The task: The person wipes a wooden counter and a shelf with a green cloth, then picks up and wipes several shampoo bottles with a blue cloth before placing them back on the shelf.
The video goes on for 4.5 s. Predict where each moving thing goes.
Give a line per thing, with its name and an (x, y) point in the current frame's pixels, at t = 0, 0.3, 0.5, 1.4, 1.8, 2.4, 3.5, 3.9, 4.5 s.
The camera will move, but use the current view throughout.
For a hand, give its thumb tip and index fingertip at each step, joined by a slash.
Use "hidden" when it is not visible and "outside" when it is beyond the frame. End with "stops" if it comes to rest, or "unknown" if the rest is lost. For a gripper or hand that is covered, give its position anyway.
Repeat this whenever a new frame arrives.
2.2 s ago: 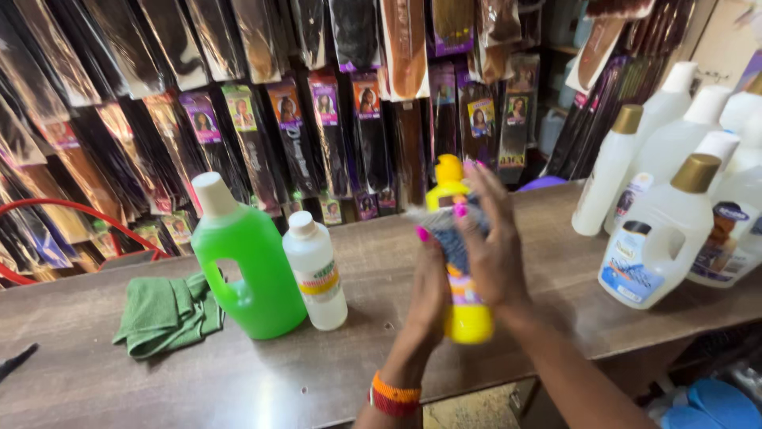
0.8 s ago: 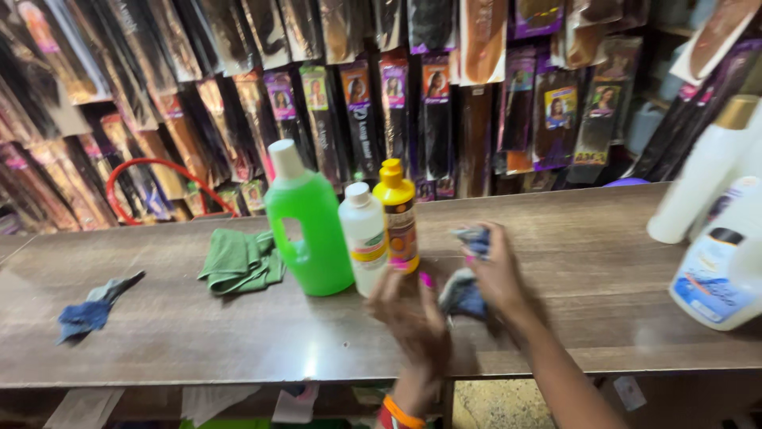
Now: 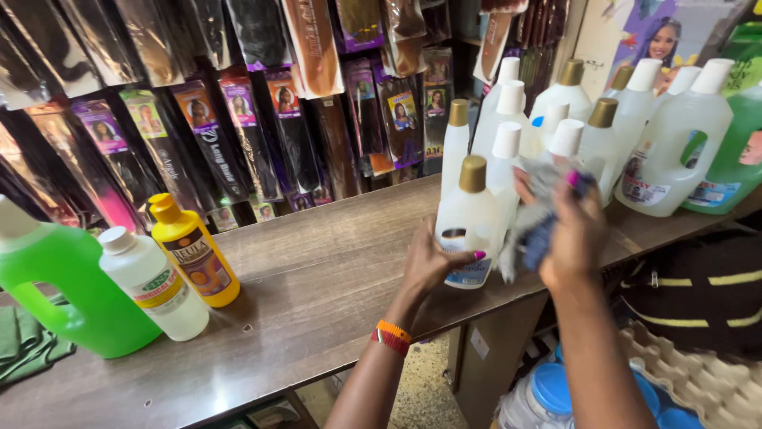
blue-grey cloth: (536, 220) (414, 184) (416, 241) (385, 144) (377, 250) (359, 275) (288, 296) (356, 274) (582, 236)
gold-capped shampoo bottle with blue label: (468, 229) (415, 232) (390, 231) (386, 234) (338, 228) (296, 237) (229, 275) (230, 264) (230, 264)
left hand: (479, 259)/(449, 221) (438, 258)/(409, 217) (407, 257)/(382, 215) (414, 255)/(389, 231) (368, 259)/(347, 234) (306, 261)/(315, 241) (232, 296)/(188, 282) (291, 271)/(278, 262) (508, 192)/(493, 188)
right hand: (554, 186)/(544, 169) (444, 178)/(428, 193) (443, 189)/(423, 195) (374, 180)/(373, 156) (363, 266)/(374, 229) (348, 244)/(360, 230) (255, 301)/(263, 261) (346, 246)/(358, 233) (639, 193)/(596, 185)

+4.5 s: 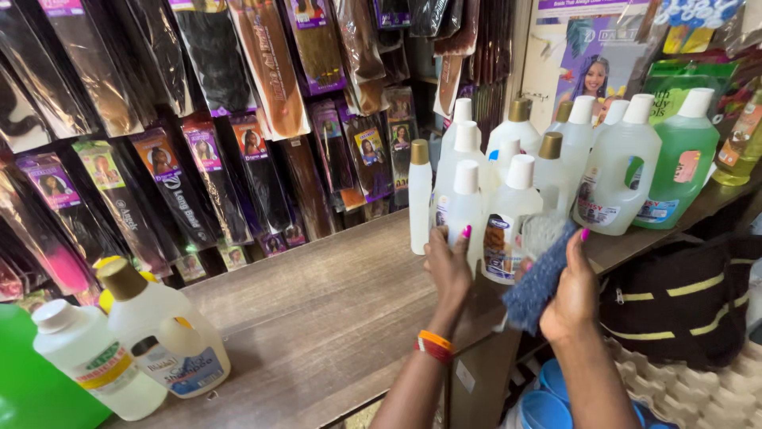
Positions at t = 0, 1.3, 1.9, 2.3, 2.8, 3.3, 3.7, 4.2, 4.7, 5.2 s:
blue-grey cloth: (538, 272) (393, 246) (389, 312) (321, 328) (307, 337) (358, 324) (352, 340) (231, 424) (255, 382) (526, 254)
white-capped shampoo bottle with hair picture label: (464, 220) (336, 318) (310, 273) (312, 258) (287, 266) (316, 298) (283, 307) (149, 385) (134, 386) (158, 369)
left hand: (463, 229)/(449, 226) (346, 285)/(339, 307) (269, 253)/(291, 262) (294, 260)/(330, 240) (284, 288)/(330, 262) (324, 301)/(325, 284) (295, 328)/(275, 297) outside/(93, 408) outside/(115, 426) (437, 302)/(426, 278)
right hand: (585, 226)/(545, 219) (326, 202)/(323, 217) (378, 270)/(363, 269) (339, 319)/(334, 289) (309, 317)/(317, 264) (337, 295)/(344, 273) (319, 351)/(310, 302) outside/(198, 356) (231, 379)/(237, 336) (518, 233)/(542, 217)

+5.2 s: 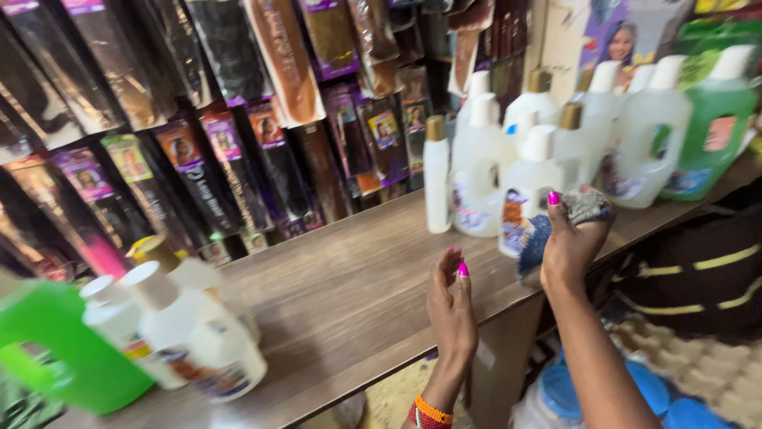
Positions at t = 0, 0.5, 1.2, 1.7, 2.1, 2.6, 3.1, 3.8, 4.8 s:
blue-grey cloth: (554, 229) (548, 236) (446, 230) (420, 234) (397, 239) (371, 261) (324, 193) (382, 225) (369, 234)
white-capped shampoo bottle with hair picture label: (527, 197) (512, 214) (426, 232) (389, 273) (379, 261) (390, 271) (394, 267) (390, 267) (376, 279)
left hand: (463, 276)/(451, 253) (504, 267)/(461, 231) (437, 261)/(404, 243) (410, 289)/(392, 262) (410, 271)/(379, 251) (418, 277)/(402, 261) (422, 277)/(392, 254) (419, 280)/(392, 257) (353, 281)/(370, 276)
right hand: (545, 207)/(570, 190) (523, 226)/(520, 210) (450, 204)/(425, 218) (412, 212)/(392, 205) (390, 270)/(402, 219) (370, 250)/(368, 235) (336, 194)/(355, 188) (377, 210)/(370, 202) (370, 258)/(375, 244)

